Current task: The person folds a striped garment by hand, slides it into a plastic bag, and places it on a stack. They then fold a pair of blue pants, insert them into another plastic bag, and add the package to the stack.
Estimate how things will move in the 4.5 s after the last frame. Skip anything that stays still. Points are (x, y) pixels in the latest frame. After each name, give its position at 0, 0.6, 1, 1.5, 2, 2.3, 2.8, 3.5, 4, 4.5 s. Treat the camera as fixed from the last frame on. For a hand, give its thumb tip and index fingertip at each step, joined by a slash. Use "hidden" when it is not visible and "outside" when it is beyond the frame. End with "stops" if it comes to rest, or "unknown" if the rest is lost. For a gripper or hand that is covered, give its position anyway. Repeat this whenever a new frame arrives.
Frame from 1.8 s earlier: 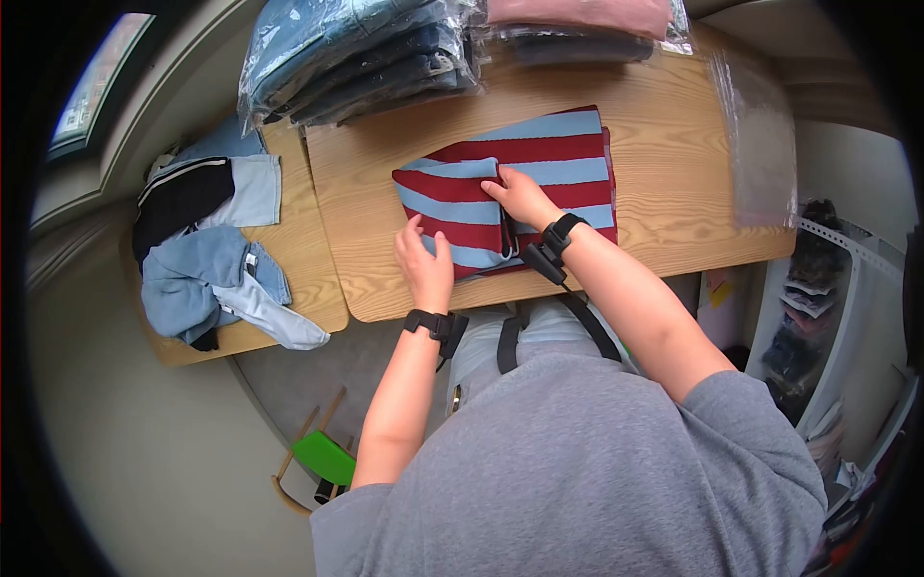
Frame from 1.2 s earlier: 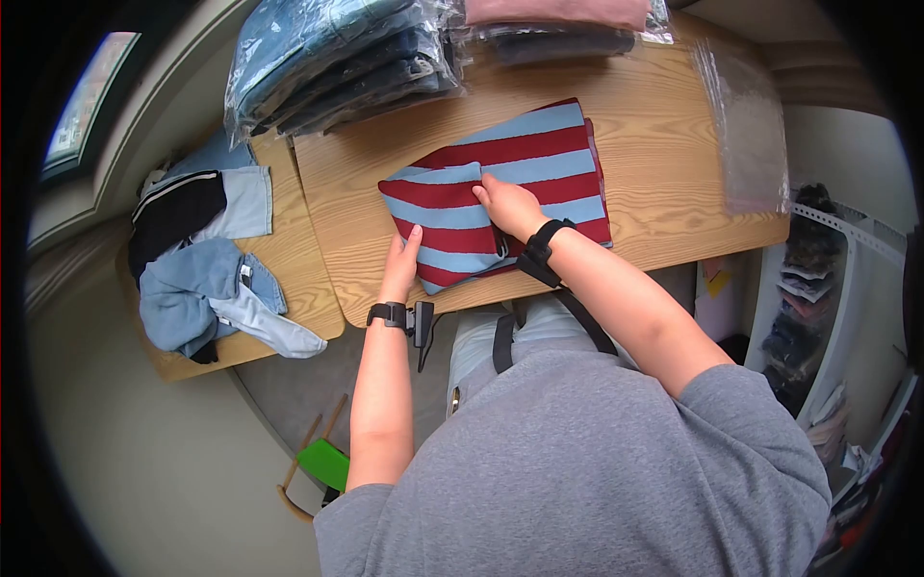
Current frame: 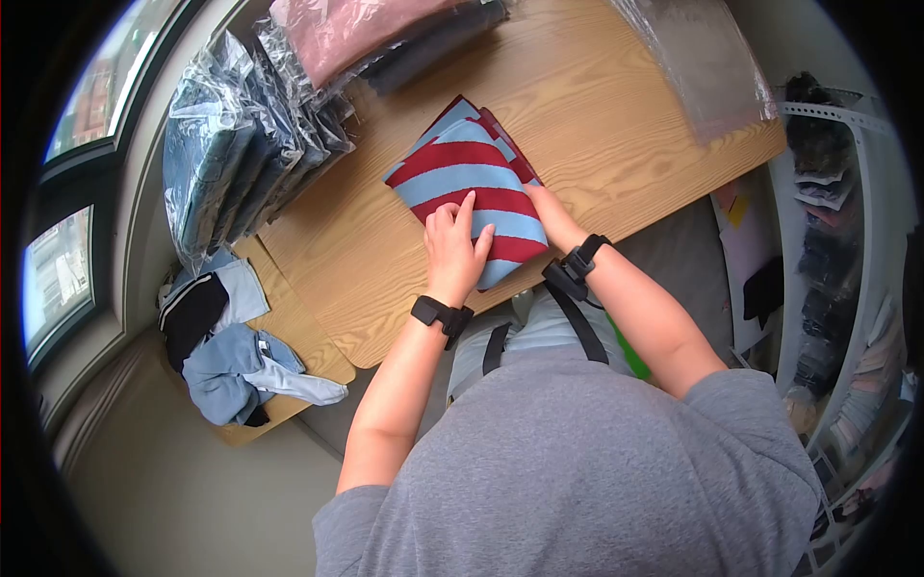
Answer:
red and blue striped garment: (468, 190) (473, 178) (472, 181) (438, 217) (495, 212) (606, 179) (806, 248) (798, 217) (665, 203) (685, 210)
clear plastic bag: (700, 61) (700, 61) (700, 61) (700, 61) (700, 61) (700, 61) (708, 46) (680, 55) (597, 73) (612, 68)
left hand: (490, 230)/(471, 195) (504, 218)/(489, 175) (494, 201)/(477, 159) (413, 279)/(417, 251) (445, 265)/(449, 268) (531, 223)/(529, 238) (724, 134)/(730, 114) (670, 129)/(675, 108) (612, 184)/(615, 161) (616, 178)/(629, 144)
right hand: (517, 180)/(498, 192) (517, 190)/(542, 163) (497, 187)/(501, 181) (466, 238)/(449, 205) (519, 228)/(512, 222) (648, 211)/(621, 191) (812, 279)/(805, 258) (812, 254)/(799, 225) (691, 231)/(670, 215) (709, 223)/(715, 198)

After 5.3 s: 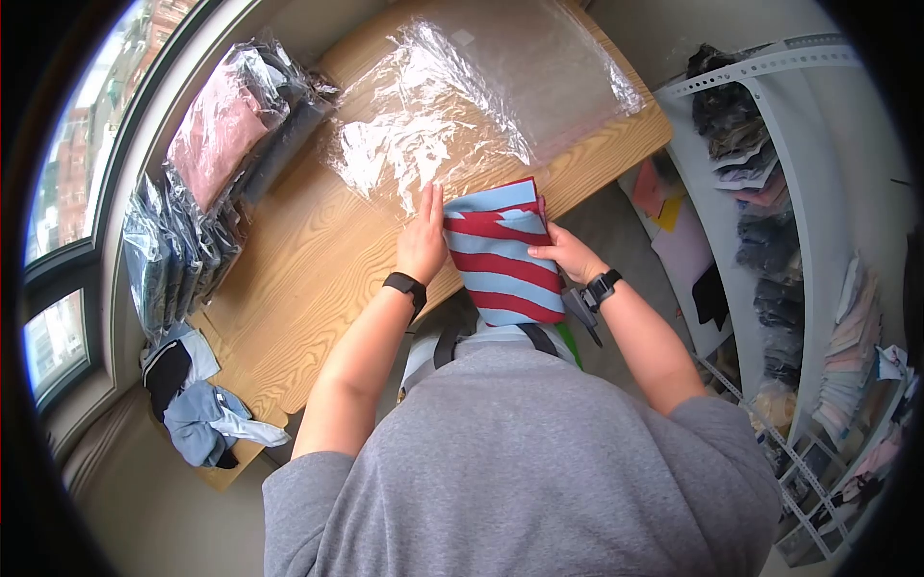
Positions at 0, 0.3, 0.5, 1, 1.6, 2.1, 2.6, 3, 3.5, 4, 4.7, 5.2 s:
red and blue striped garment: (502, 251) (495, 236) (486, 230) (473, 200) (473, 185) (458, 159) (450, 165) (447, 152) (415, 152) (341, 166) (335, 194) (343, 204)
clear plastic bag: (426, 123) (426, 125) (424, 124) (418, 131) (422, 127) (423, 130) (424, 134) (425, 133) (415, 142) (374, 200) (375, 228) (376, 239)
left hand: (430, 231)/(433, 185) (429, 242)/(450, 201) (425, 244)/(403, 223) (429, 243)/(430, 255) (445, 239)/(449, 248) (441, 241)/(439, 243) (440, 237)/(444, 236) (448, 237)/(449, 244) (438, 266)/(438, 272) (416, 317)/(415, 321) (386, 348)/(385, 352) (348, 294)/(359, 297)
right hand: (528, 250)/(521, 219) (520, 217)/(509, 199) (518, 213)/(507, 195) (508, 181)/(502, 170) (505, 194)/(498, 185) (487, 167)/(491, 152) (498, 182)/(479, 178) (470, 191)/(469, 180) (451, 169)/(442, 166) (384, 200)/(377, 193) (439, 317)/(430, 310) (434, 205)/(443, 214)

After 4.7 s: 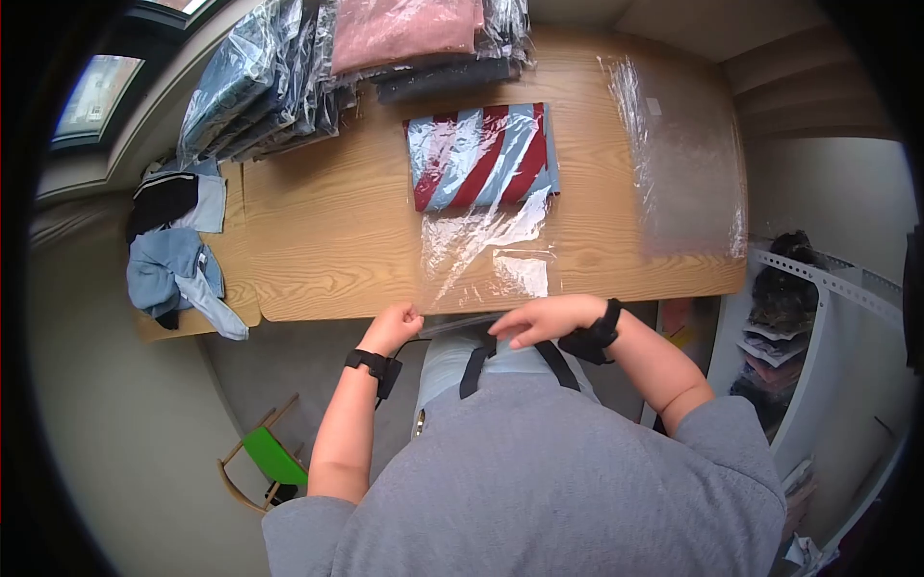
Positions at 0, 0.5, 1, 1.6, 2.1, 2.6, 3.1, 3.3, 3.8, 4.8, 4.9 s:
red and blue striped garment: (482, 157) (478, 169) (477, 184) (478, 213) (476, 227) (470, 220) (467, 212) stops
clear plastic bag: (484, 209) (481, 221) (481, 235) (478, 226) (477, 224) (467, 216) stops
left hand: (419, 321)/(415, 324) (415, 249)/(420, 258) (393, 273)/(399, 249) (413, 273)/(417, 272) (409, 259)/(419, 280) (442, 263)/(446, 231) (466, 245)/(456, 201) (465, 245)/(457, 201) (462, 245)/(456, 200) (453, 247)/(454, 201) (453, 246)/(453, 200)
right hand: (508, 331)/(496, 317) (553, 228)/(552, 240) (585, 257)/(578, 233) (564, 258)/(556, 254) (559, 246)/(559, 246) (475, 248)/(465, 223) (475, 233)/(461, 208) stops

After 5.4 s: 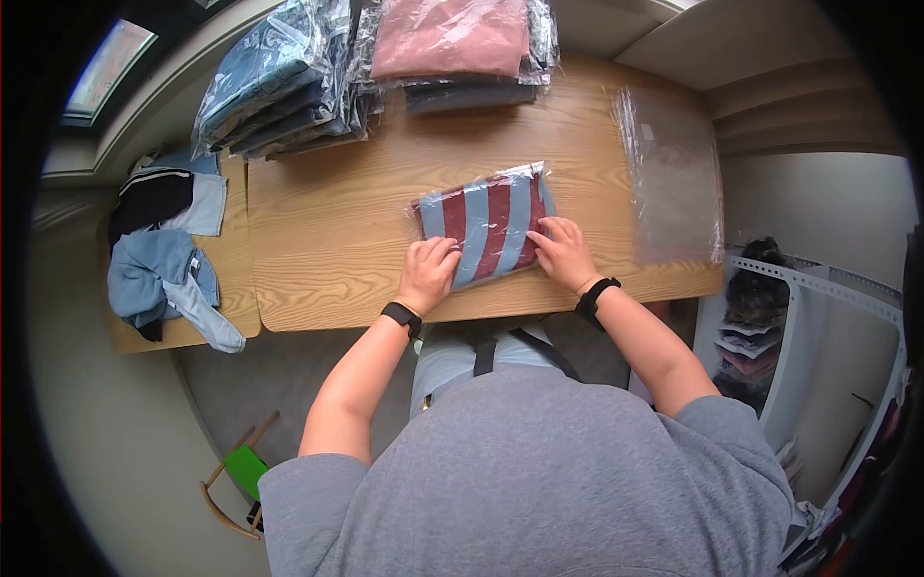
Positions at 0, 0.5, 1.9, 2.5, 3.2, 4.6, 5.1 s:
red and blue striped garment: (485, 225) (487, 217) (456, 217) (453, 241) (321, 222) (254, 46) (254, 46)
clear plastic bag: (485, 225) (487, 217) (453, 214) (453, 241) (321, 222) (254, 46) (254, 46)
left hand: (450, 268)/(458, 246) (450, 273)/(452, 247) (393, 247)/(387, 238) (405, 280)/(397, 263) (240, 283)/(238, 260) (175, 154)/(168, 156) (182, 256)/(179, 265)
right hand: (540, 249)/(526, 229) (545, 246)/(545, 219) (517, 220)/(518, 214) (512, 265)/(509, 250) (401, 211)/(409, 206) (238, 65)/(219, 36) (380, 138)/(365, 115)

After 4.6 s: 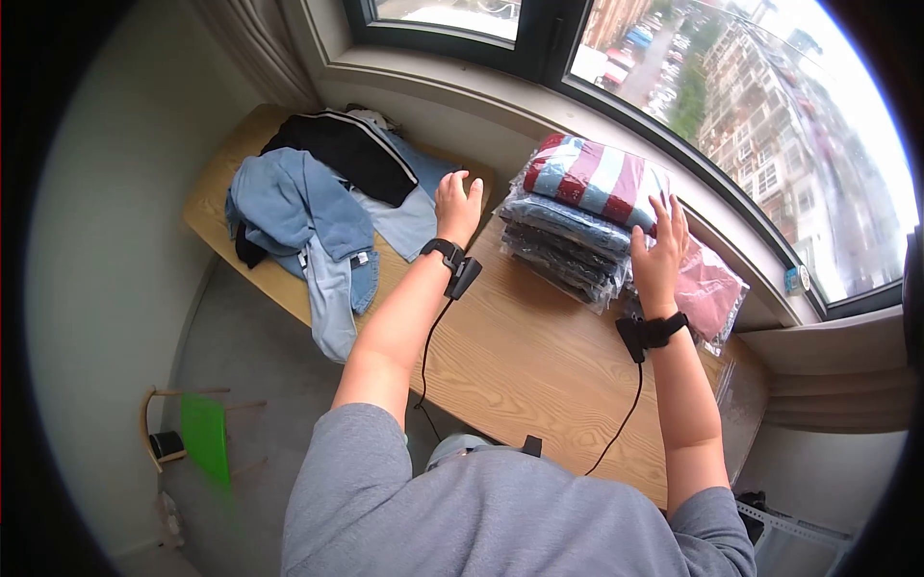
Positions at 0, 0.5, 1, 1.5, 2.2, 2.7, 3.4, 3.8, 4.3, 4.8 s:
blue sweatpants: (293, 205) (292, 203) (284, 199) (382, 318) (583, 429) (579, 427) (622, 484) (622, 500) outside outside
left hand: (479, 183)/(464, 173) (357, 240)/(342, 240) (386, 233)/(390, 236) (572, 453)/(571, 454) (566, 398)/(561, 373) (577, 399)/(583, 384) (620, 493)/(626, 479) (615, 495)/(634, 471) (604, 567)/(619, 557) outside
right hand: (641, 231)/(655, 200) (662, 354)/(665, 336) (633, 365)/(630, 351) (558, 383)/(540, 373) (675, 511)/(671, 503) (651, 502)/(654, 491) (657, 473)/(656, 464) (642, 524)/(643, 511) outside outside

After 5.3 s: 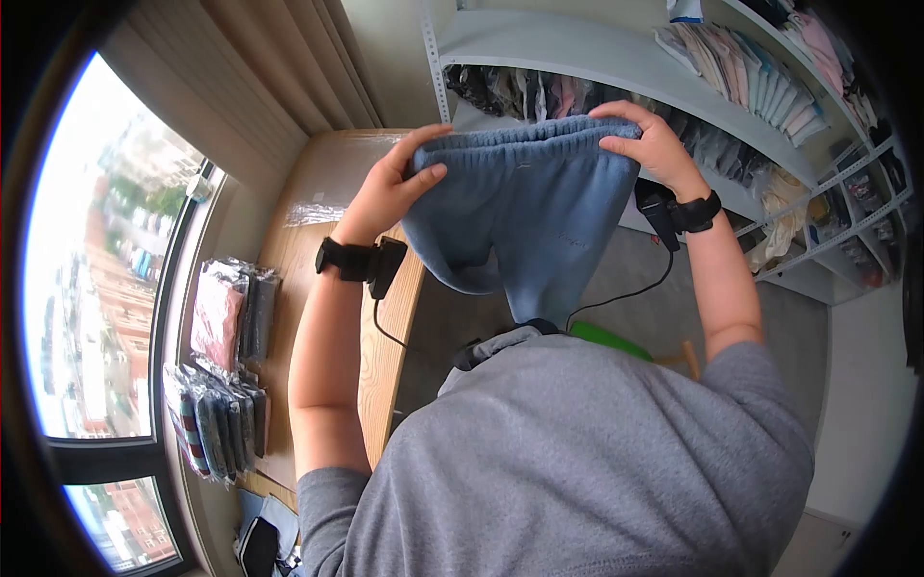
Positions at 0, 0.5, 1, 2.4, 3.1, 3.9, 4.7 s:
blue sweatpants: (527, 209) (552, 202) (524, 194) (501, 179) (482, 204) (391, 242) (340, 326)
left hand: (444, 162)/(448, 135) (472, 192)/(463, 170) (469, 170)/(445, 157) (495, 161)/(480, 113) (478, 155)/(472, 122) (358, 170)/(344, 139) (182, 254)/(148, 252)
right hand: (603, 144)/(594, 117) (626, 163)/(628, 151) (621, 150)/(631, 143) (506, 170)/(507, 124) (523, 244)/(517, 228) (495, 235)/(494, 228) (486, 300)/(477, 292)

